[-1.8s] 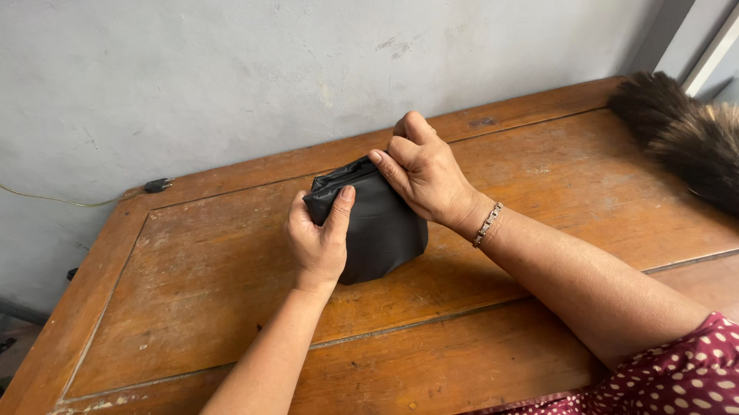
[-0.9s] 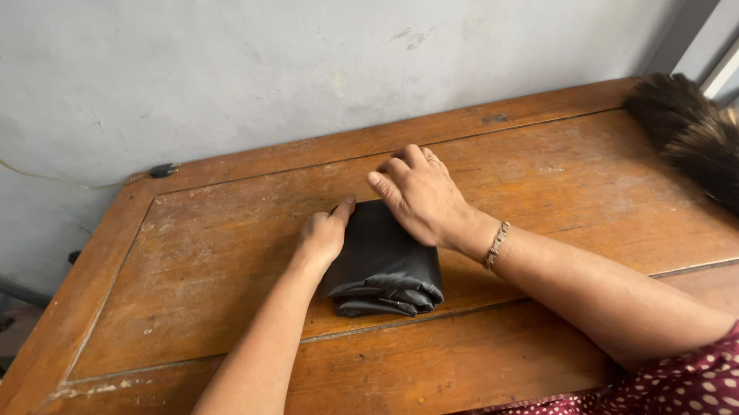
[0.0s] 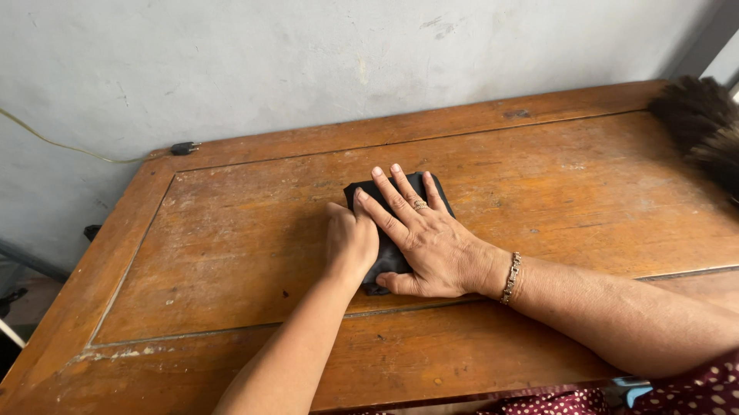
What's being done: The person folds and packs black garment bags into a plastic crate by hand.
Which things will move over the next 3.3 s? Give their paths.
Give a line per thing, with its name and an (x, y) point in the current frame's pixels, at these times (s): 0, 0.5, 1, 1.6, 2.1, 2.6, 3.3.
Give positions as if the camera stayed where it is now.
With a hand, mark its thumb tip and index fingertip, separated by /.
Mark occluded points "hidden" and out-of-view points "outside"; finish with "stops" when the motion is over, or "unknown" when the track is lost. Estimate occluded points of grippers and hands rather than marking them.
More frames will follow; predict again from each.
folded black garment bag: (398, 231) (403, 234) (405, 236) (411, 239) (423, 276) (419, 280) (428, 267)
left hand: (357, 194)/(354, 221) (369, 202)/(342, 209) (373, 200)/(347, 207) (372, 199)/(347, 206) (401, 212)/(389, 196) (486, 273)/(417, 203) (481, 277)/(401, 227)
right hand: (381, 289)/(362, 202) (411, 218)/(424, 101) (367, 236)/(372, 171) (370, 221)/(379, 168) (386, 182)/(400, 215) (398, 225)/(414, 220) (411, 166)/(427, 188)

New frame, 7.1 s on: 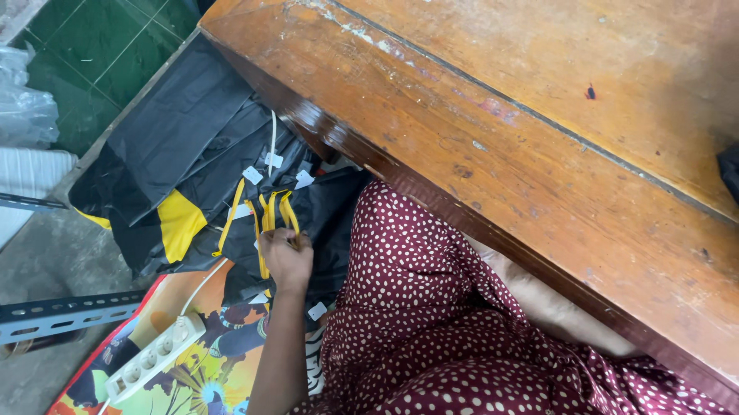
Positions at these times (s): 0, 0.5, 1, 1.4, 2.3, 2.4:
black pouch with yellow zipper: (321, 231) (202, 199) outside outside outside outside
left hand: (303, 242)/(294, 242) (102, 225)/(80, 238) (623, 123)/(607, 136) outside/(705, 170) outside outside

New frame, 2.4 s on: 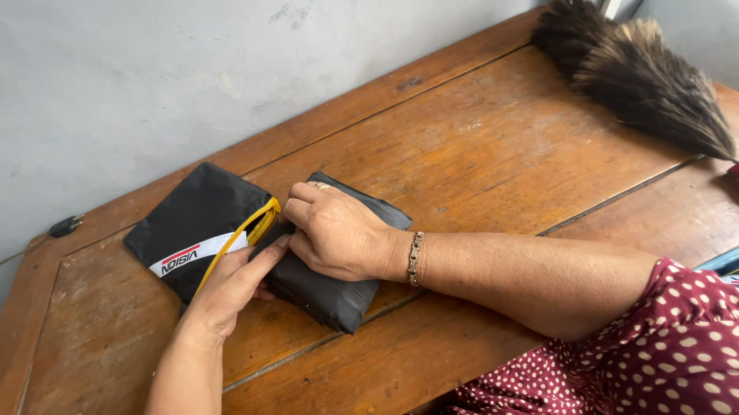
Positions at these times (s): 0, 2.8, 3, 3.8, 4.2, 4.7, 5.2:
folded black garment bag: (337, 254) hidden (429, 173) (280, 274) (283, 280) (269, 263) (284, 244)
black pouch with yellow zipper: (202, 231) (196, 196) (205, 195) (170, 213) (190, 189) (213, 177) (181, 149)
left hand: (290, 250)/(287, 267) (199, 233)/(202, 223) (201, 228)/(205, 224) (192, 216)/(196, 217) (197, 229)/(206, 223) (195, 236)/(209, 213) (206, 238)/(223, 232)

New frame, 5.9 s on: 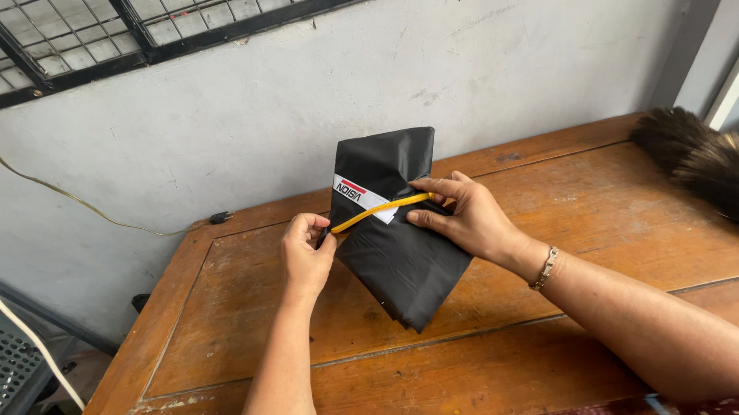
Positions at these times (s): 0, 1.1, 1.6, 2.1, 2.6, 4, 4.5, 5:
folded black garment bag: (404, 263) (400, 244) (392, 252) (383, 248) (378, 257) (400, 270) (391, 275) (409, 252)
black pouch with yellow zipper: (381, 175) (388, 189) (406, 191) (382, 176) (367, 189) (388, 170) (378, 152) (365, 183)
left hand: (332, 243)/(329, 233) (343, 237)/(334, 223) (379, 229)/(355, 225) (362, 236)/(323, 201) (359, 242)/(340, 218) (400, 248)/(357, 226) (384, 241)/(359, 228) (390, 245)/(361, 230)
right hand: (414, 222)/(417, 190) (418, 212)/(423, 198) (422, 224)/(433, 211) (409, 228)/(418, 209) (402, 235)/(410, 224) (413, 240)/(418, 236) (377, 308)/(384, 231) (388, 295)/(390, 224)

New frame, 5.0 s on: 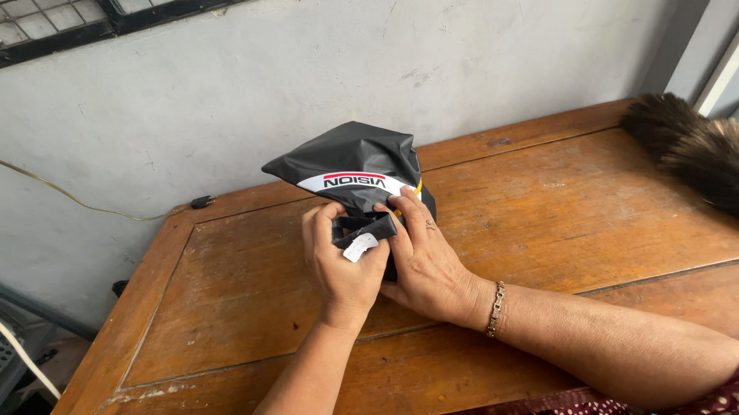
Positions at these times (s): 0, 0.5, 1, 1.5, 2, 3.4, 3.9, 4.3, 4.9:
folded black garment bag: (398, 240) (384, 238) (369, 249) (390, 272) (417, 247) (434, 211) (453, 285) (440, 309) (437, 326)
black pouch with yellow zipper: (352, 167) (313, 169) (300, 184) (315, 170) (317, 200) (354, 134) (390, 194) (337, 238) (333, 283)
left hand: (378, 233)/(348, 217) (352, 229)/(328, 202) (312, 223)/(304, 211) (321, 218)/(313, 205) (333, 238)/(333, 228) (357, 234)/(355, 215) (362, 214)/(397, 213) (347, 291)/(274, 284) (379, 303)/(363, 253)
right hand: (376, 284)/(378, 211) (398, 270)/(374, 201) (394, 261)/(373, 195) (401, 249)/(387, 175) (435, 211)/(405, 182) (450, 193)/(430, 129) (401, 341)/(368, 312) outside/(381, 346) (430, 319)/(430, 286)

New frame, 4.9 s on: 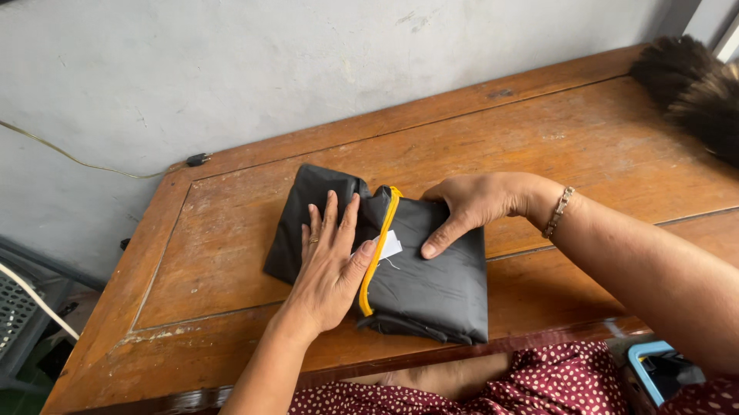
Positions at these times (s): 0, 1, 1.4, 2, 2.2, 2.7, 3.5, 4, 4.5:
folded black garment bag: (427, 271) (455, 300) (446, 256) (432, 251) (429, 249) (437, 239) (447, 275) (436, 289) (437, 294)
black pouch with yellow zipper: (326, 231) (314, 241) (279, 255) (318, 227) (340, 201) (292, 259) (303, 277) (320, 211) (360, 196)
left hand: (370, 248)/(356, 202) (367, 266)/(370, 248) (331, 287)/(336, 256) (331, 228)/(336, 228) (347, 216)/(350, 219) (351, 228)/(347, 231) (367, 221)/(366, 229) (400, 184)/(396, 202) (399, 245)/(406, 213)
right hand: (420, 263)/(422, 235) (444, 278)/(423, 262) (459, 242)/(447, 210) (435, 240)/(425, 197) (430, 244)/(426, 198) (426, 234)/(433, 189) (433, 252)/(419, 230) (416, 274)/(424, 209) (408, 252)/(410, 206)

